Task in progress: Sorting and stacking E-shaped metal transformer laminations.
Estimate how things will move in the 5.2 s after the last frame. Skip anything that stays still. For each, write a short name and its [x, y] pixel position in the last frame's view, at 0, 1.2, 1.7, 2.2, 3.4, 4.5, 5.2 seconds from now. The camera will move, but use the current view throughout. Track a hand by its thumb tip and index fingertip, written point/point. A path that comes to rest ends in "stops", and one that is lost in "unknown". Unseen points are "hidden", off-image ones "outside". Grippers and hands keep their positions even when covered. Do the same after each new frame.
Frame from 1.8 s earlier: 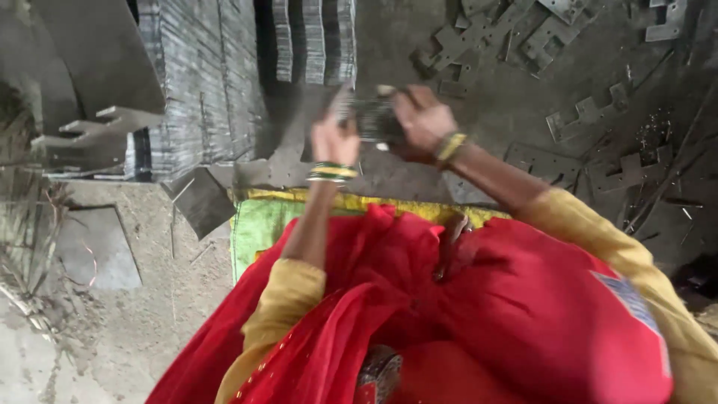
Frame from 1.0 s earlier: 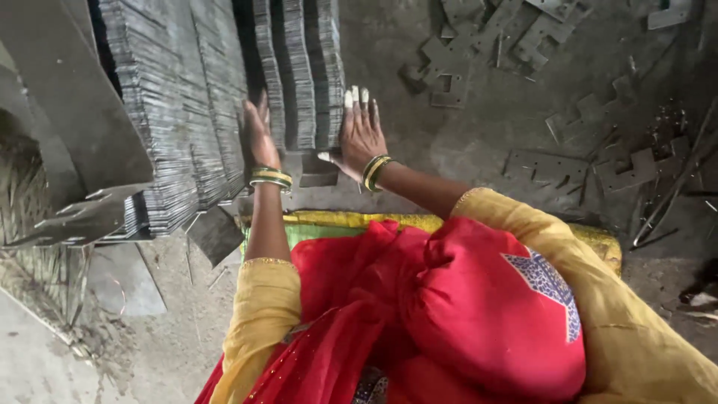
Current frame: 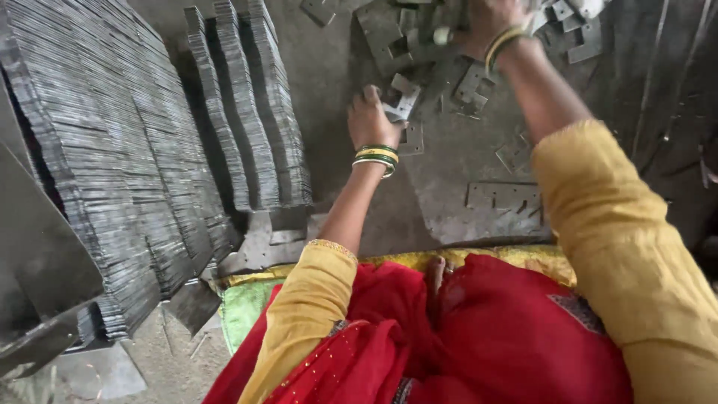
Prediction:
bunch of E-shaped laminations: [399, 101] [370, 137] [412, 149] [405, 133] [411, 134] [377, 147] [380, 155]
left hand: [404, 122]/[374, 89] [373, 156]/[384, 147] [405, 147]/[398, 131] [403, 148]/[407, 129] [396, 118]/[406, 116] [337, 128]/[373, 121] [340, 128]/[377, 122]
right hand: [461, 47]/[471, 7] [441, 93]/[421, 61] [462, 132]/[462, 96] [429, 149]/[436, 104] [463, 90]/[470, 54] [447, 124]/[442, 84] [453, 81]/[427, 55]

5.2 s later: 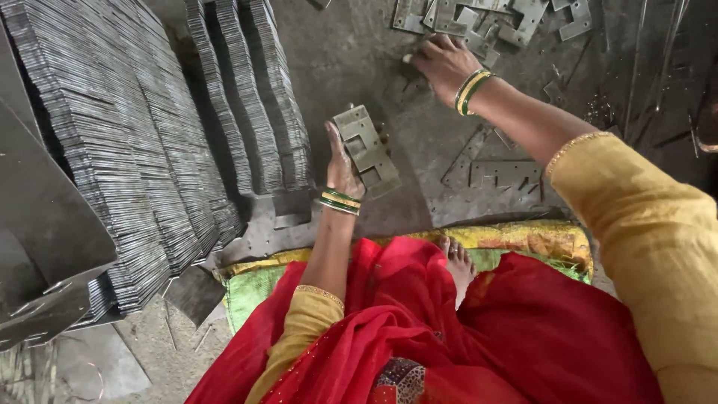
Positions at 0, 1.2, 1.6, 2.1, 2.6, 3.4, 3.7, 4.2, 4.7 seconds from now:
bunch of E-shaped laminations: [366, 150] [391, 148] [393, 148] [396, 145] [403, 144] [386, 139] [381, 132] [395, 142] [399, 142]
left hand: [325, 125]/[362, 119] [364, 119]/[392, 119] [372, 114]/[404, 122] [373, 112]/[405, 121] [386, 114]/[408, 117] [359, 110]/[388, 111] [338, 106]/[376, 101] [355, 108]/[398, 109] [364, 114]/[400, 113]
right hand: [435, 79]/[409, 53] [458, 100]/[463, 71] [479, 107]/[458, 77] [464, 115]/[452, 104] [522, 51]/[556, 29] [459, 31]/outside [526, 16]/[512, 28] [505, 69]/[514, 51] [519, 35]/[519, 16]

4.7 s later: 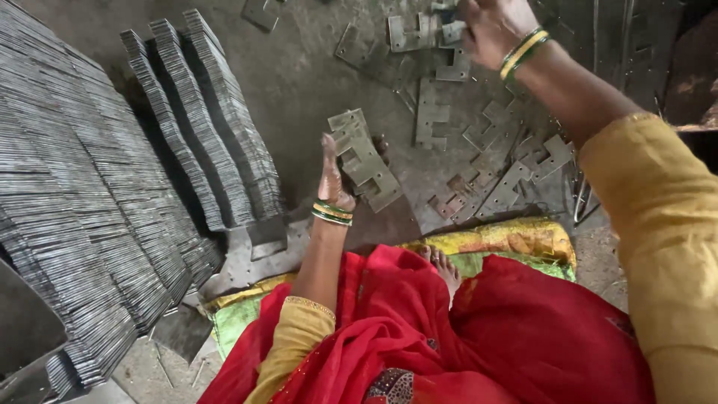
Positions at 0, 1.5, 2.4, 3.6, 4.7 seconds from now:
bunch of E-shaped laminations: [363, 159] [355, 159] [338, 167] [355, 167] [343, 156]
left hand: [322, 137]/[360, 129] [348, 148]/[339, 133] [298, 149]/[322, 132] [330, 165]/[342, 151] [315, 152]/[335, 141]
right hand: [466, 34]/[462, 15] [441, 114]/[455, 81] [405, 62]/[389, 39] outside [372, 83]/[382, 60]

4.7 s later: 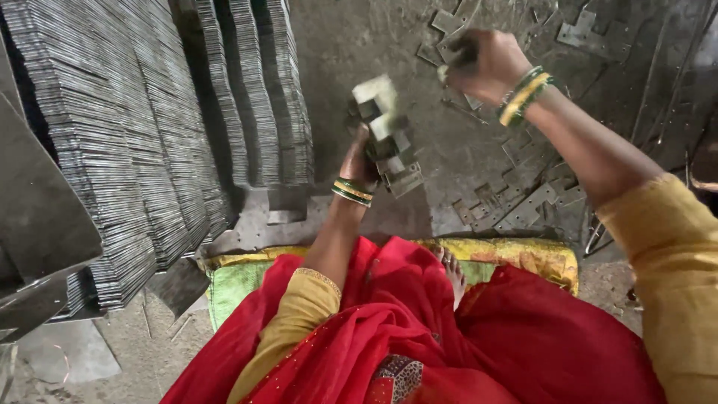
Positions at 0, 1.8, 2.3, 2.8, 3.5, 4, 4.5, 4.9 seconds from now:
bunch of E-shaped laminations: [387, 140] [382, 143] [368, 125] [370, 133] [384, 126] [397, 127] [398, 120] [387, 150]
left hand: [362, 128]/[382, 124] [363, 138]/[382, 127] [355, 135]/[369, 125] [344, 132]/[369, 124] [365, 125]/[398, 117] [380, 127]/[412, 120] [384, 119]/[410, 110] [370, 151]/[402, 139]

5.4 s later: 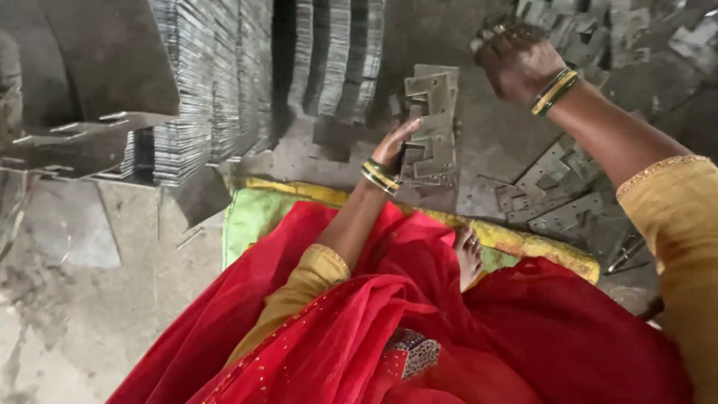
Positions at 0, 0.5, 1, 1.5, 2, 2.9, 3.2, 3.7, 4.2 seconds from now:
bunch of E-shaped laminations: [431, 126] [426, 131] [435, 120] [438, 116] [438, 120] [439, 107] [432, 101] [433, 106] [441, 110]
left hand: [412, 126]/[426, 123] [407, 121]/[429, 121] [408, 106]/[435, 110] [423, 114]/[438, 108] [416, 116]/[433, 111] [423, 110]/[434, 108] [416, 104]/[430, 104] [407, 104]/[427, 105] [424, 106]/[438, 106]
right hand: [491, 71]/[480, 45] [545, 69]/[551, 15] [545, 94]/[541, 77] [612, 33]/[621, 24] [545, 27]/outside [543, 56]/[576, 27] [542, 39]/[561, 29] [583, 85]/[622, 65] [561, 92]/[590, 70]

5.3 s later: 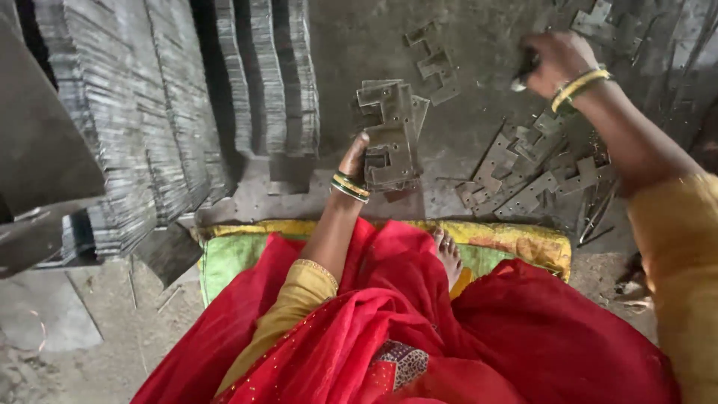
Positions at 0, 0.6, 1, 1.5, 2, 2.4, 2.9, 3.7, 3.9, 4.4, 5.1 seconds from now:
bunch of E-shaped laminations: [390, 135] [385, 146] [409, 184] [412, 172] [425, 167] [428, 171] [434, 172] [436, 173] [439, 164] [406, 147] [303, 176]
left hand: [364, 135]/[385, 130] [389, 162]/[387, 151] [399, 209]/[401, 174] [399, 147]/[387, 145] [397, 138]/[408, 128] [414, 150]/[407, 143] [430, 164]/[428, 152] [430, 168]/[429, 151] [434, 159]/[425, 141] [281, 174]/[277, 161] [274, 186]/[272, 175]
right hand: [523, 80]/[523, 56] [457, 133]/[459, 108] [418, 208]/[440, 159] [438, 205]/[447, 153] [435, 201]/[467, 143] [434, 200]/[462, 144] [440, 200]/[452, 159] [448, 202]/[457, 155] [455, 187]/[458, 150] [421, 173]/[427, 130] [317, 202]/[306, 145]

